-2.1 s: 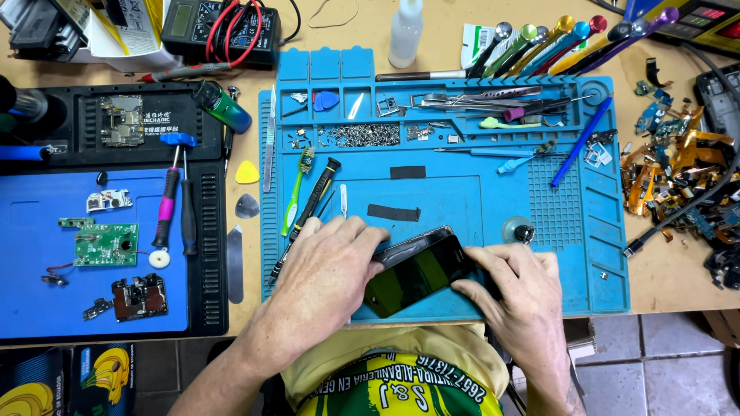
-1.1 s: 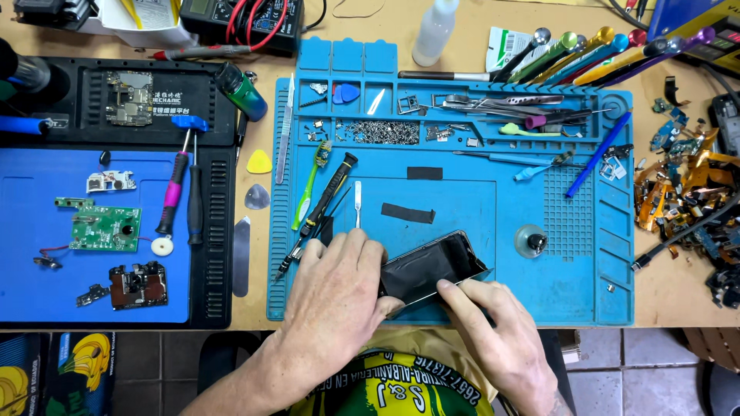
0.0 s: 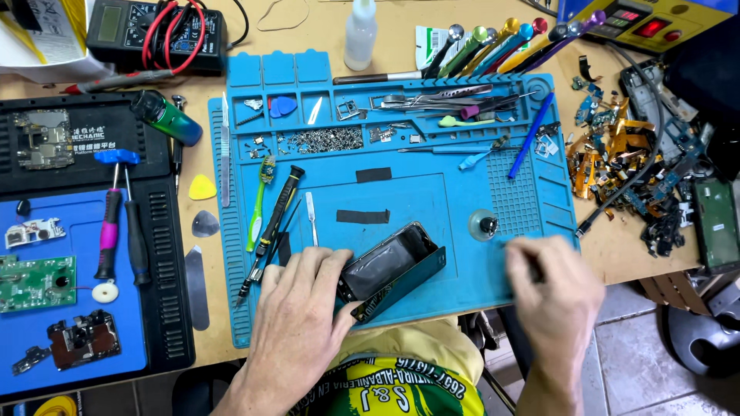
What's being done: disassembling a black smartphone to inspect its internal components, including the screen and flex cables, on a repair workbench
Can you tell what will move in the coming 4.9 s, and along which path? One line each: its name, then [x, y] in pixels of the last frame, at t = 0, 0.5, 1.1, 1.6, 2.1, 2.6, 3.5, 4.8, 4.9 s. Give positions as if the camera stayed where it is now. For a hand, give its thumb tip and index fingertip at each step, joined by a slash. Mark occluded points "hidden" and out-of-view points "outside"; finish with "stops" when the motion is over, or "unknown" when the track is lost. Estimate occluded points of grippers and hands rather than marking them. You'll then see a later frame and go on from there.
black smartphone body: [386, 261] [387, 261] [391, 260] [408, 221] [403, 211] [400, 226] [398, 229] [382, 225] [384, 231]
phone screen panel with flex cable: [401, 285] [403, 285] [418, 292] [425, 257] [415, 256] [418, 273] [418, 273] [390, 256] [396, 258]
copper foil sheet: hidden hidden hidden hidden hidden [407, 238] [405, 242] [382, 235] [385, 240]
small black oval phone part: [470, 232] [511, 186] stops
left hand: [360, 306]/[348, 255] [364, 304]/[349, 265] [375, 296]/[369, 259] [396, 253]/[403, 193] [391, 229]/[407, 216] [395, 239]/[407, 229] [378, 249]/[392, 241] [363, 252]/[375, 252] [367, 255]/[377, 252]
right hand: [498, 246]/[502, 245] [466, 285]/[497, 228] [376, 312]/[470, 258] [393, 293]/[463, 224] [397, 288]/[459, 241] [378, 283]/[449, 274] [391, 282]/[464, 264] [432, 323]/[432, 274] [431, 337]/[437, 314]

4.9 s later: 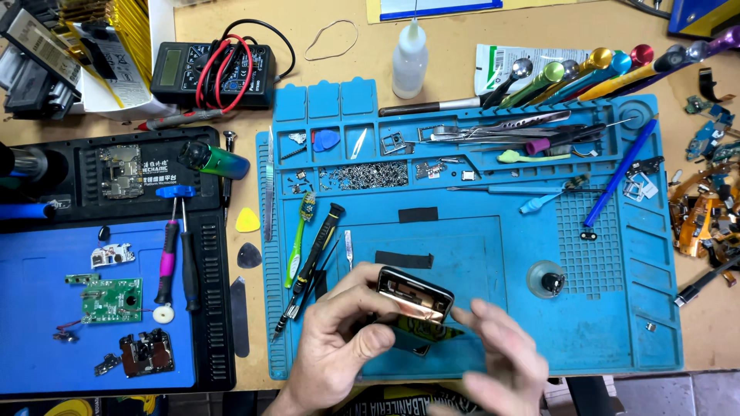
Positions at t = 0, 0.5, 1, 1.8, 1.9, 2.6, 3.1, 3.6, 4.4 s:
black smartphone body: [413, 296] [410, 336] [406, 328] [453, 298] [452, 303] [451, 275] [429, 278] [434, 285] [432, 294]
phone screen panel with flex cable: [423, 330] [416, 368] [415, 358] [442, 327] [437, 332] [435, 308] [435, 314] [440, 318] [434, 328]
flat metal spudger: [349, 259] [349, 259] [349, 259] [349, 259] [340, 304] [352, 290] [339, 375] [331, 369] [351, 359]
copper foil sheet: [413, 307] [410, 349] [401, 340] [450, 310] [446, 313] [448, 284] [435, 287] [437, 295] [432, 302]
left hand: [389, 328]/[404, 316] [406, 370]/[411, 351] [387, 369]/[387, 344] [359, 318]/[343, 327] [358, 318]/[341, 323] [346, 323]/[340, 322] [378, 357]/[384, 330] [403, 337]/[409, 315] [402, 340]/[407, 326]
right hand: [463, 412]/[471, 392] [435, 374]/[446, 353] [398, 367]/[415, 346] [455, 337]/[476, 326] [455, 340]/[471, 329] [450, 327]/[463, 306] [441, 332]/[449, 309] [440, 335]/[444, 314] [437, 340]/[440, 324]

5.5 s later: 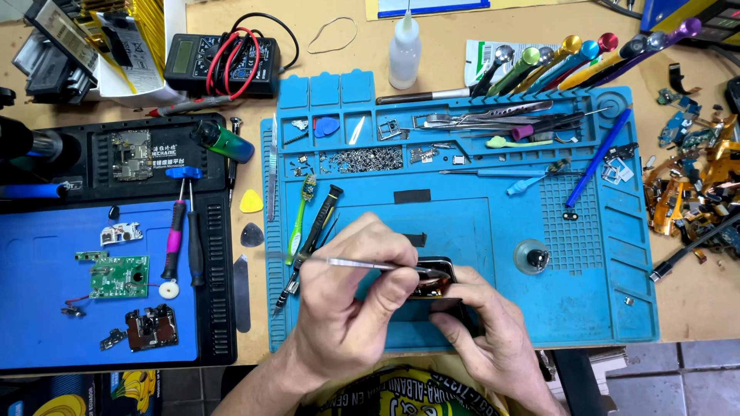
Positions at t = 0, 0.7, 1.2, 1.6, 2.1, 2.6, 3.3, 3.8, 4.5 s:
black smartphone body: [434, 275] [419, 269] [402, 266] [372, 276] [364, 284] [369, 282] [376, 281] stops
phone screen panel with flex cable: [434, 304] [427, 302] [431, 314] [441, 322] [473, 283] [492, 297] [488, 293] [481, 291] [510, 263]
flat metal spudger: [358, 263] [377, 251] [361, 249] [318, 252] [301, 256] [307, 255] [314, 254] stops
copper foil sheet: [432, 281] [421, 279] [406, 269] [370, 278] [357, 284] [364, 283] [371, 283] stops
left hand: [406, 274]/[410, 269] [400, 284]/[394, 247] [384, 268]/[379, 277] [342, 268]/[342, 285] [322, 272]/[331, 283] [329, 273]/[338, 280] [337, 274]/[343, 281] stops
right hand: [436, 316]/[438, 300] [439, 319]/[441, 305] [446, 323]/[450, 322] [467, 341]/[470, 317] [486, 261]/[467, 232] [512, 260]/[444, 215] [495, 256]/[448, 221] [478, 246]/[449, 234] [486, 238]/[494, 175]

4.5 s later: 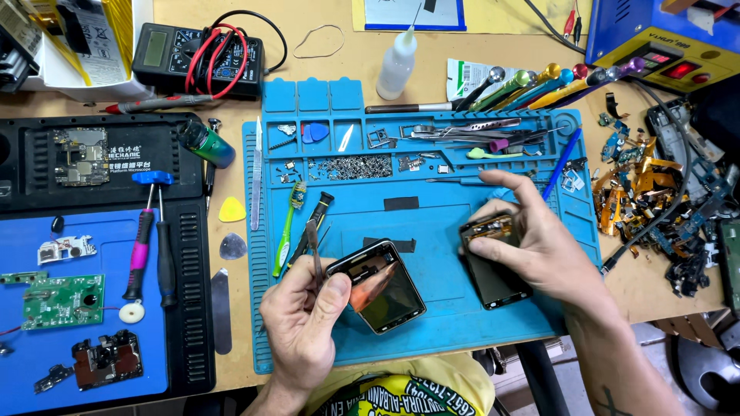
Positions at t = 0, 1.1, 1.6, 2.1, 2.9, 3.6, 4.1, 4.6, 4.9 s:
black smartphone body: [380, 287] [426, 287] [426, 289] [435, 299] [433, 305] [427, 294] [434, 290] stops
flat metal spudger: [316, 257] [347, 241] [353, 248] stops
copper foil sheet: [373, 287] [422, 271] [423, 273] [435, 291] [439, 298] [428, 285] [435, 276] stops
left hand: [340, 278]/[345, 284] [346, 270]/[353, 234] [393, 285]/[387, 261] [427, 300]/[436, 292] [434, 315]/[433, 308] [425, 305]/[433, 291] [427, 288]/[430, 285] [414, 286]/[414, 285] [428, 289]/[423, 288]
right hand: [474, 240]/[477, 182] [430, 295]/[432, 242] [450, 281]/[429, 220] [472, 280]/[411, 246] [470, 275]/[406, 250] [441, 276]/[400, 252] [441, 272]/[405, 250] [470, 259]/[420, 233] [473, 257]/[416, 233]

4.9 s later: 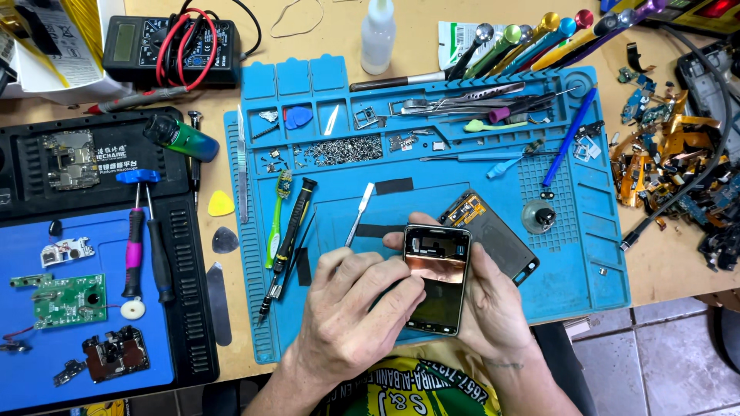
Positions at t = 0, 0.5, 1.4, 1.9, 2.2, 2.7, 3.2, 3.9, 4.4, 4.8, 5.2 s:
copper foil sheet: [436, 270] [434, 275] [427, 279] [423, 277] [424, 278] [425, 280] [424, 279] [423, 274] [432, 265] [441, 264] [441, 281]
left hand: [421, 281]/[416, 280] [424, 282]/[422, 282] [425, 285]/[403, 241] [414, 280]/[406, 251] [410, 280]/[399, 256] [395, 275]/[394, 266] [390, 280]/[397, 261] [392, 273]/[402, 273] [411, 267]/[421, 268] [428, 253]/[429, 260] [437, 278]/[428, 274]
right hand: [473, 243]/[413, 219] [467, 245]/[406, 225] [424, 287]/[409, 234] [426, 285]/[413, 234] [426, 291]/[413, 236] [431, 305]/[413, 238] [425, 302]/[411, 234] [424, 297]/[415, 230] [478, 242]/[408, 215] [462, 246]/[409, 217] [463, 258]/[406, 230]

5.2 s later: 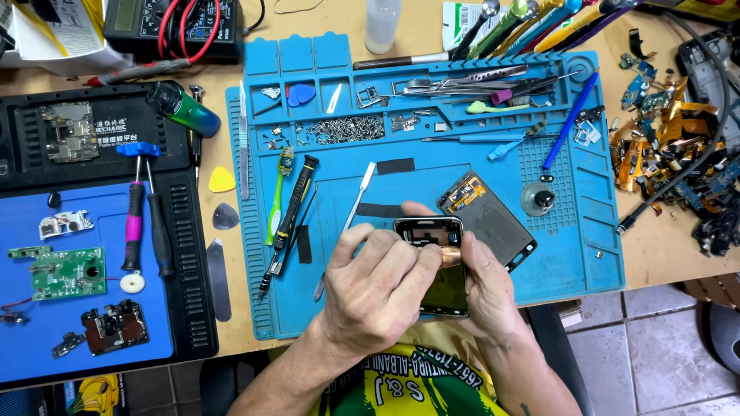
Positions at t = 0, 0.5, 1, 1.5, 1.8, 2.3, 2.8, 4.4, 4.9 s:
black smartphone body: [434, 266] [436, 269] [437, 273] [472, 254] [464, 240] [475, 240] [490, 231] [488, 245] [453, 231]
copper foil sheet: [444, 255] [445, 271] [440, 281] [463, 296] [453, 294] [457, 306] [457, 322] [452, 362] [368, 358]
left hand: [442, 250]/[432, 247] [448, 275]/[435, 268] [433, 292]/[436, 282] [475, 318]/[456, 320] [473, 335]/[449, 316] [445, 351]/[453, 339] [440, 368]/[444, 358] [421, 406]/[422, 398] [354, 379]/[344, 366]
right hand: [465, 234]/[410, 209] [472, 244]/[412, 215] [473, 256]/[412, 218] [525, 221]/[463, 167] [514, 206]/[447, 161] [532, 206]/[463, 155] [546, 203]/[478, 146] [535, 194]/[450, 170] [442, 216]/[434, 172]

